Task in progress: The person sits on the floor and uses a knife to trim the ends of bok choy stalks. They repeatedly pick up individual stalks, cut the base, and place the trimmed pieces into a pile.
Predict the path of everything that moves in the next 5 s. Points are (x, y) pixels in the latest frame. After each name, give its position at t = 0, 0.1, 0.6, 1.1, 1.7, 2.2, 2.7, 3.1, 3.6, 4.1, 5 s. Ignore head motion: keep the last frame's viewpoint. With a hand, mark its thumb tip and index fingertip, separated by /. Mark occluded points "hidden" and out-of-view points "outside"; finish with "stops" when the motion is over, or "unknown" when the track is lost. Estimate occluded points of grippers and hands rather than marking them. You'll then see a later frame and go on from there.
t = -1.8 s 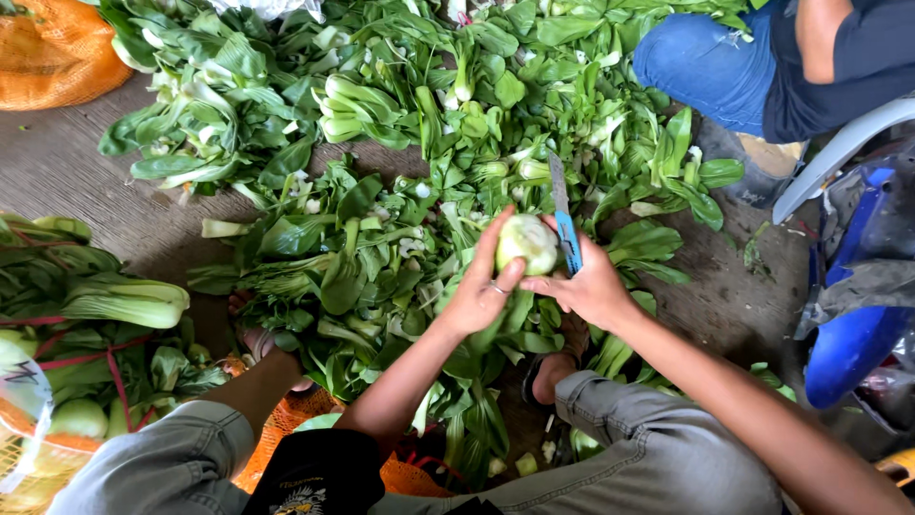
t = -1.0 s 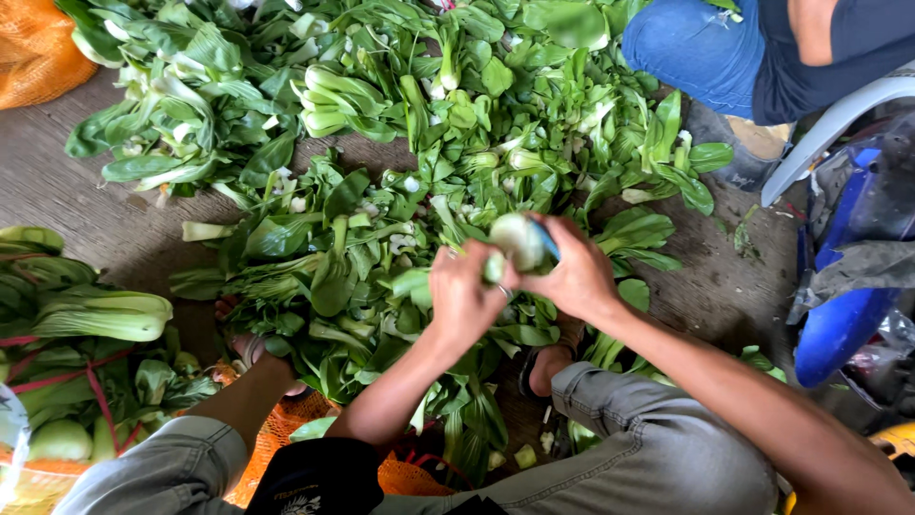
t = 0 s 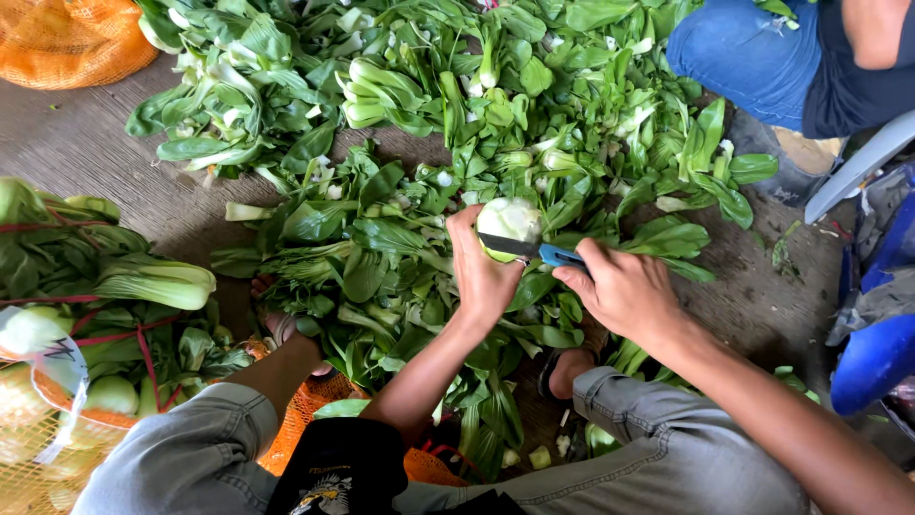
blue-handled knife: (538, 252) (534, 248) (606, 185) (632, 206) (612, 209) (645, 219) (758, 440) outside (733, 408) (660, 276) (649, 256)
large bok choy head: (508, 229) (505, 228) (511, 253) (531, 255) (560, 245) (603, 230) (728, 477) outside hidden hidden hidden
left hand: (527, 247)/(478, 205) (525, 247)/(474, 205) (537, 267)/(489, 226) (534, 273)/(524, 219) (529, 260)/(535, 233) (459, 231)/(463, 225) (384, 227)/(387, 207) (449, 260)/(449, 243) (468, 282)/(470, 256) (501, 305)/(504, 290) (481, 259)/(484, 256)
right hand: (557, 273)/(583, 260) (556, 268)/(579, 253) (615, 212)/(640, 219) (601, 229)/(617, 190) (562, 276)/(574, 222) (581, 262)/(619, 196) unknown

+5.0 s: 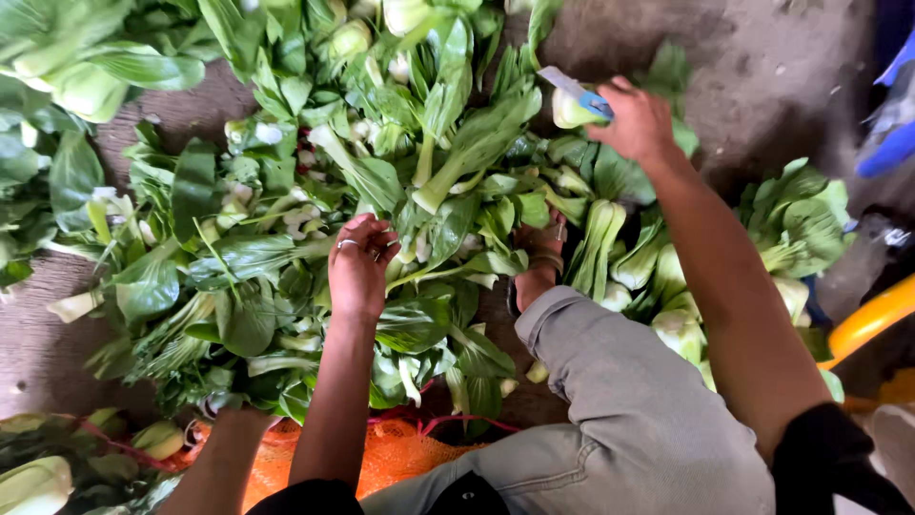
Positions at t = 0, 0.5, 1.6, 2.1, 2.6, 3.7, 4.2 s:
blue-handled knife: (580, 93) (450, 156) (369, 305) (365, 271) (389, 238) (393, 239) (393, 267)
medium bok choy head: (583, 109) (338, 302) (286, 328) (277, 345) (277, 392) (323, 342) (323, 374)
left hand: (363, 226)/(368, 217) (429, 280)/(347, 209) (367, 265)/(279, 247) (363, 275)/(265, 270) (363, 291)/(271, 300) (388, 278)/(305, 266) (384, 284)/(302, 285)
right hand: (589, 127)/(596, 94) (449, 220)/(436, 174) (396, 320)/(436, 275) (389, 290)/(435, 253) (413, 244)/(474, 204) (413, 234)/(464, 196) (410, 347)/(370, 240)

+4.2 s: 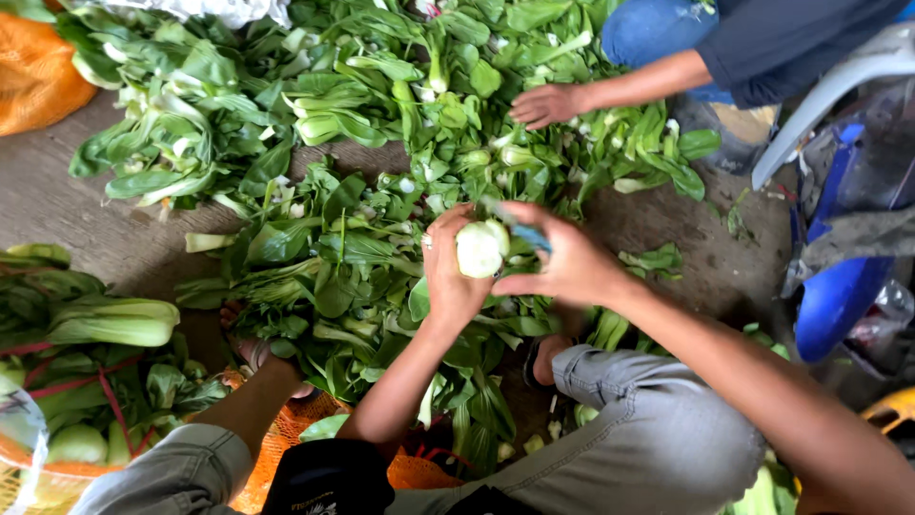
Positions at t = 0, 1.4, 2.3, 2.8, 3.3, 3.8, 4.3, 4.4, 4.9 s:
blue-handled knife: (520, 229) (736, 322) (625, 226) (617, 229) (615, 222) (583, 240) (555, 206) (570, 202) (567, 212)
slender bok choy stalk: hidden hidden hidden hidden (486, 220) (451, 252) (530, 302) (549, 308) (523, 279)
left hand: (494, 256)/(466, 221) (459, 306)/(445, 264) (505, 280)/(518, 252) (404, 275)/(387, 262) (487, 246)/(479, 226) (445, 266)/(455, 233) (519, 273)/(524, 245) (538, 281)/(538, 256) (491, 255)/(491, 251)
right hand: (509, 284)/(510, 214) (709, 345)/(737, 316) (635, 258)/(636, 247) (626, 261)/(629, 248) (622, 246)/(625, 254) (601, 243)/(611, 254) (570, 224)/(566, 250) (561, 236)/(562, 256) (533, 275)/(548, 252)

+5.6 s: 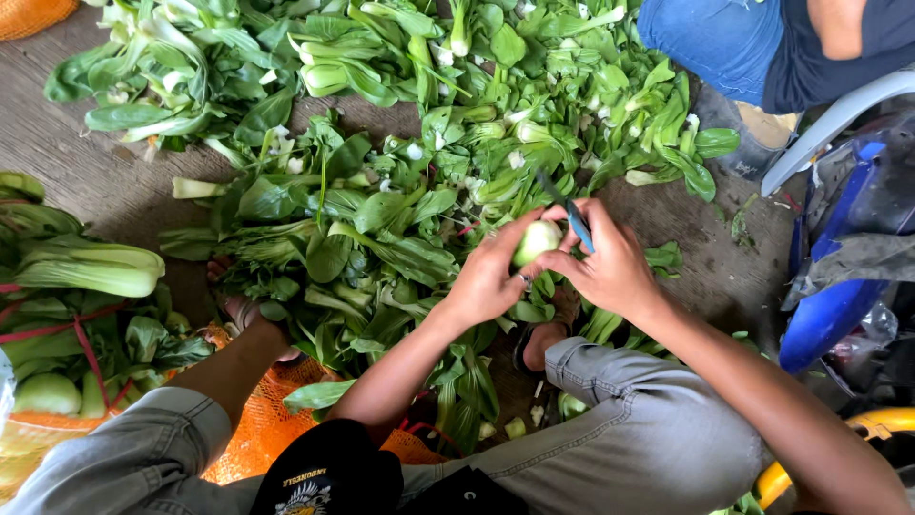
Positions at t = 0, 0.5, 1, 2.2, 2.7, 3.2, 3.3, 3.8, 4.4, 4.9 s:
blue-handled knife: (569, 212) (542, 247) (583, 206) (589, 258) (629, 238) (682, 211) (695, 218) (661, 222) (617, 229) (577, 208)
slender bok choy stalk: (536, 243) (518, 234) (522, 260) (556, 293) hidden hidden hidden hidden hidden hidden
small leafy bok choy: hidden hidden hidden hidden hidden hidden hidden (493, 194) (483, 210) (534, 226)
left hand: (550, 268)/(540, 201) (529, 265)/(531, 235) (530, 277)/(532, 237) (436, 220)/(414, 185) (382, 188)/(359, 162) (437, 215)/(434, 201) (464, 220)/(466, 211) (488, 212)/(479, 184) (501, 226)/(484, 194) (537, 265)/(533, 216)
right hand: (546, 249)/(569, 220) (555, 259)/(586, 247) (598, 215)/(607, 220) (585, 294)/(594, 285) (656, 60)/(679, 32) (671, 248)/(670, 223) (690, 252)/(692, 227) (681, 252)/(683, 226) (598, 247)/(603, 236) (552, 241)/(560, 211)

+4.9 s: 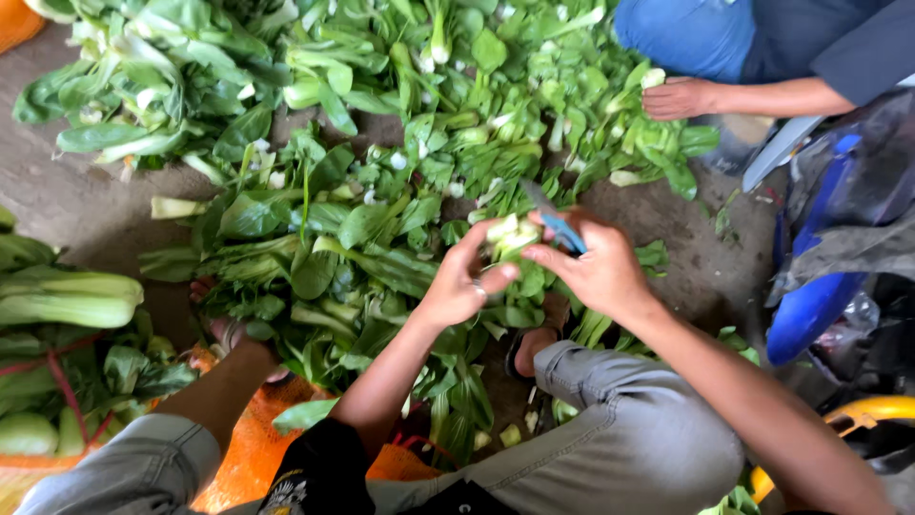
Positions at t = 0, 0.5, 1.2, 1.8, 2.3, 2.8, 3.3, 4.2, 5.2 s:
blue-handled knife: (552, 219) (549, 214) (538, 240) (593, 210) (536, 203) (576, 157) (580, 160) (582, 154) (597, 169)
small leafy bok choy: (510, 237) (483, 206) (506, 238) (502, 238) (495, 218) (518, 180) (522, 184) (459, 181) (474, 160)
left hand: (516, 277)/(510, 227) (488, 230)/(463, 183) (524, 256)/(503, 215) (510, 252)/(504, 213) (509, 230)/(489, 200) (516, 195)/(509, 157) (539, 212)/(531, 171) (478, 167)/(466, 151) (491, 195)/(483, 150)
right hand: (528, 252)/(536, 222) (537, 244)/(544, 237) (531, 255)/(532, 242) (556, 245)/(553, 228) (520, 240)/(525, 212) (535, 197)/(537, 168) (543, 207)/(547, 171) (571, 184)/(545, 196) (609, 181)/(625, 198)

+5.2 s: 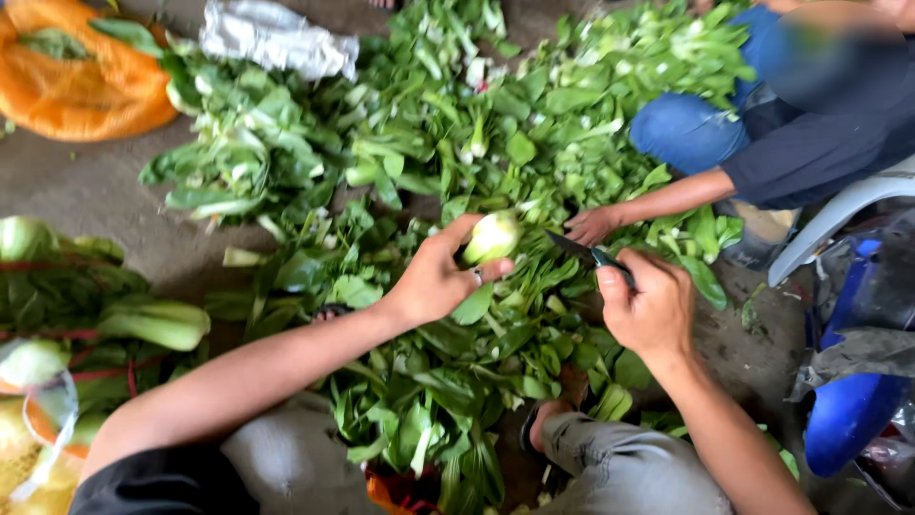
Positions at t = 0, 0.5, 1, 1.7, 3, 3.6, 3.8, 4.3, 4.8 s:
blue-handled knife: (593, 255) (556, 277) (608, 234) (560, 245) (506, 340) (532, 277) (524, 316) (552, 359) (582, 348)
small leafy bok choy: (490, 240) (508, 259) (497, 271) (433, 254) (503, 394) hidden hidden hidden hidden
left hand: (502, 270)/(498, 233) (514, 294)/(522, 253) (505, 301)/(511, 262) (445, 269)/(454, 244) (373, 228)/(384, 235) (433, 276)/(440, 281) (412, 280)/(416, 286) (401, 302)/(406, 302) (454, 388)/(443, 390)
right hand: (602, 265)/(620, 281) (563, 285)/(612, 287) (597, 256)/(594, 284) (565, 268)/(560, 270) (521, 354)/(534, 355) (535, 289)/(534, 276) (543, 332)/(527, 300) (570, 372)/(551, 349) (584, 368)/(596, 362)

